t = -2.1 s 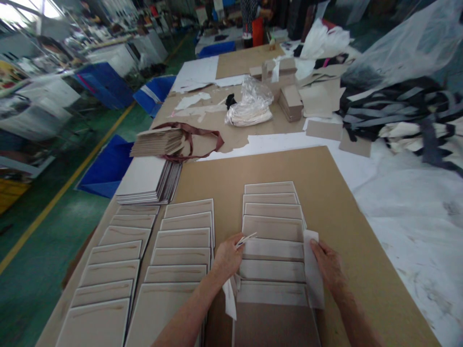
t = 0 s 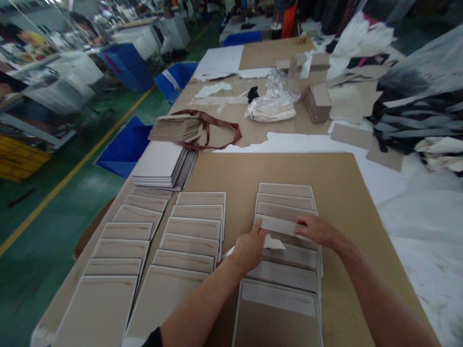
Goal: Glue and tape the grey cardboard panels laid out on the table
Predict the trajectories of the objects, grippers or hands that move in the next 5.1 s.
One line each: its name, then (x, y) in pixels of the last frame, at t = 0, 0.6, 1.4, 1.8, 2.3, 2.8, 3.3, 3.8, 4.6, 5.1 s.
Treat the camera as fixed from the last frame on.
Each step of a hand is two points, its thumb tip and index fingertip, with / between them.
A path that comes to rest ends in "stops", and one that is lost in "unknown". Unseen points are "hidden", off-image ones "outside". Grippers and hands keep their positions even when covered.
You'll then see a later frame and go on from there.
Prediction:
bundle of white strips: (266, 244) (267, 243) (266, 240) (266, 240) (258, 264) (260, 267) (261, 259) (264, 262) (282, 245) (275, 231)
white tape strip: (286, 228) (286, 226) (287, 226) (287, 225) (299, 228) stops
white tape strip: hidden hidden hidden hidden hidden (267, 258) (270, 260) (279, 268) (318, 229) (285, 214)
left hand: (256, 249)/(265, 233) (253, 246)/(264, 233) (254, 245)/(263, 226) (256, 247)/(264, 227) (274, 241)/(277, 245) (277, 243)/(276, 243) (280, 239)/(275, 238) (290, 243)/(284, 237) (275, 249)/(283, 246) (268, 231)/(270, 232)
right hand: (296, 230)/(297, 232) (306, 228)/(310, 233) (318, 229)/(322, 231) (294, 228)/(298, 230) (287, 234)/(284, 237) (289, 231)/(287, 241) (293, 231)/(292, 232) (291, 230)/(288, 232) (309, 216)/(307, 216) (274, 209)/(277, 211)

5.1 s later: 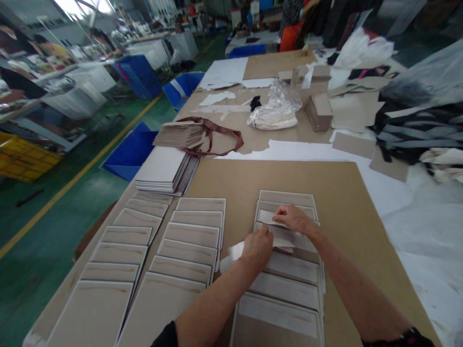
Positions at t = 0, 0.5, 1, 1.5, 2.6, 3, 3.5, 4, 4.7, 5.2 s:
bundle of white strips: (275, 241) (276, 238) (277, 239) (277, 240) (277, 239) (275, 238) (275, 238) (275, 237) (275, 239) (264, 269)
left hand: (267, 241)/(270, 242) (264, 243)/(269, 221) (266, 244)/(270, 220) (267, 244)/(270, 229) (267, 245)/(270, 220) (263, 244)/(270, 218) (262, 242)/(269, 218) (262, 241)/(269, 219) (262, 243)/(269, 222) (285, 241)/(281, 243)
right hand: (274, 218)/(277, 220) (274, 217)/(276, 218) (273, 216)/(273, 218) (272, 216)/(273, 219) (275, 216)/(276, 217) (310, 226)/(311, 229) (307, 225)/(312, 225) (311, 227)/(320, 226) (322, 224)/(319, 225) (276, 229)/(278, 235)

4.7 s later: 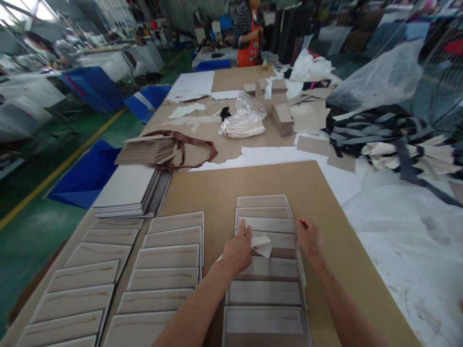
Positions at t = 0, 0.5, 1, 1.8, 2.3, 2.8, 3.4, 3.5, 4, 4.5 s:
bundle of white strips: (256, 245) (245, 280) (251, 290) (259, 275) (254, 231) stops
white tape strip: hidden hidden (250, 243) (294, 231) (240, 207) (246, 203) (247, 208) (244, 208) (239, 209) (239, 208)
left hand: (244, 251)/(249, 229) (262, 246)/(260, 248) (265, 248)/(264, 255) (279, 260)/(274, 257) (246, 233)/(250, 229) (245, 236)/(247, 227) (241, 240)/(243, 228) stops
right hand: (296, 221)/(294, 223) (252, 236)/(256, 241) (254, 241)/(255, 245) (303, 217)/(302, 218) (253, 209)/(256, 213) (260, 202)/(262, 207) (257, 209)/(260, 214) (254, 210)/(257, 215) (249, 213)/(253, 216) (250, 212)/(254, 214)

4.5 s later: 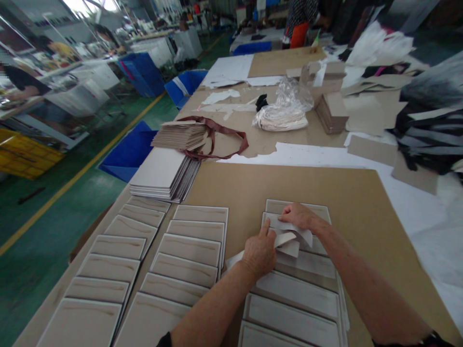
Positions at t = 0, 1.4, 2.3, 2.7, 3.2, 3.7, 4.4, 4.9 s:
bundle of white strips: (280, 243) (278, 241) (277, 238) (275, 278) (270, 282) (276, 275) (276, 268) (284, 244)
white tape strip: (292, 227) (299, 222) (309, 222) stops
white tape strip: hidden hidden hidden hidden (281, 268) (290, 277) (290, 276) (335, 233)
left hand: (272, 251)/(273, 239) (268, 249)/(272, 238) (269, 246)/(274, 230) (299, 256)/(291, 253) (291, 248)/(290, 249) (305, 255)/(300, 249) (304, 252)/(296, 245) (280, 250)/(284, 249)
right hand: (280, 219)/(285, 223) (317, 224)/(321, 224) (340, 230)/(339, 230) (289, 241)/(293, 245) (298, 241)/(295, 246) (309, 230)/(308, 244) (311, 231)/(301, 231) (313, 215)/(313, 215)

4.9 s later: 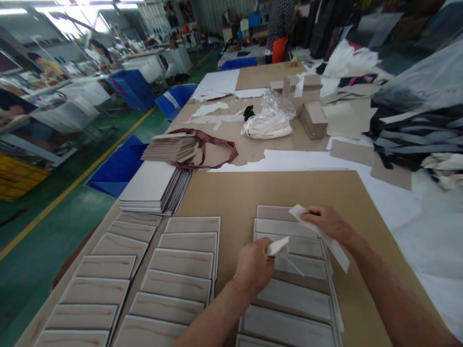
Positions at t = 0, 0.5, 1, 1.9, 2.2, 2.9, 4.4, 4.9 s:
bundle of white strips: (275, 250) (272, 236) (273, 237) (276, 235) (276, 234) (274, 234) (251, 277) outside
white tape strip: (321, 234) (286, 216) (284, 217) (285, 213) (286, 213) (284, 213) (284, 219) (284, 219)
left hand: (271, 256)/(275, 254) (265, 235)/(267, 232) (265, 235)/(269, 230) (264, 235)/(268, 228) (263, 235)/(268, 229) (262, 235)/(267, 228) (255, 277)/(254, 273) outside
right hand: (300, 218)/(301, 218) (270, 212)/(275, 213) (269, 213)/(274, 214) (306, 213)/(308, 213) (308, 211)/(308, 214) (308, 210)/(311, 214) (284, 214)/(285, 213) (258, 256)/(260, 254)

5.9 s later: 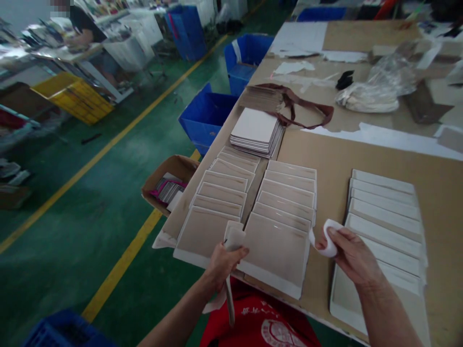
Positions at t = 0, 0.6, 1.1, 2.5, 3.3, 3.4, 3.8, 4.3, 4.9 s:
bundle of white strips: (229, 266) (253, 259) (259, 252) (257, 245) (259, 245) (259, 245) (260, 244) (258, 239) (235, 215)
white tape strip: (327, 247) (301, 270) (287, 239) (277, 230) (275, 227) (275, 227) (279, 226) stops
left hand: (250, 248)/(241, 253) (270, 246)/(264, 251) (258, 258)/(260, 254) (248, 246)/(253, 241) (250, 242)/(253, 241) (250, 243)/(253, 241) (251, 244)/(254, 241) (249, 242)/(256, 239) (242, 194)/(240, 193)
right hand: (325, 232)/(322, 233) (278, 255)/(280, 257) (283, 231)/(281, 236) (300, 237)/(301, 242) (300, 233)/(302, 234) (300, 232)/(302, 235) (307, 233)/(307, 234) (315, 235)/(313, 235) (263, 242)/(249, 249)

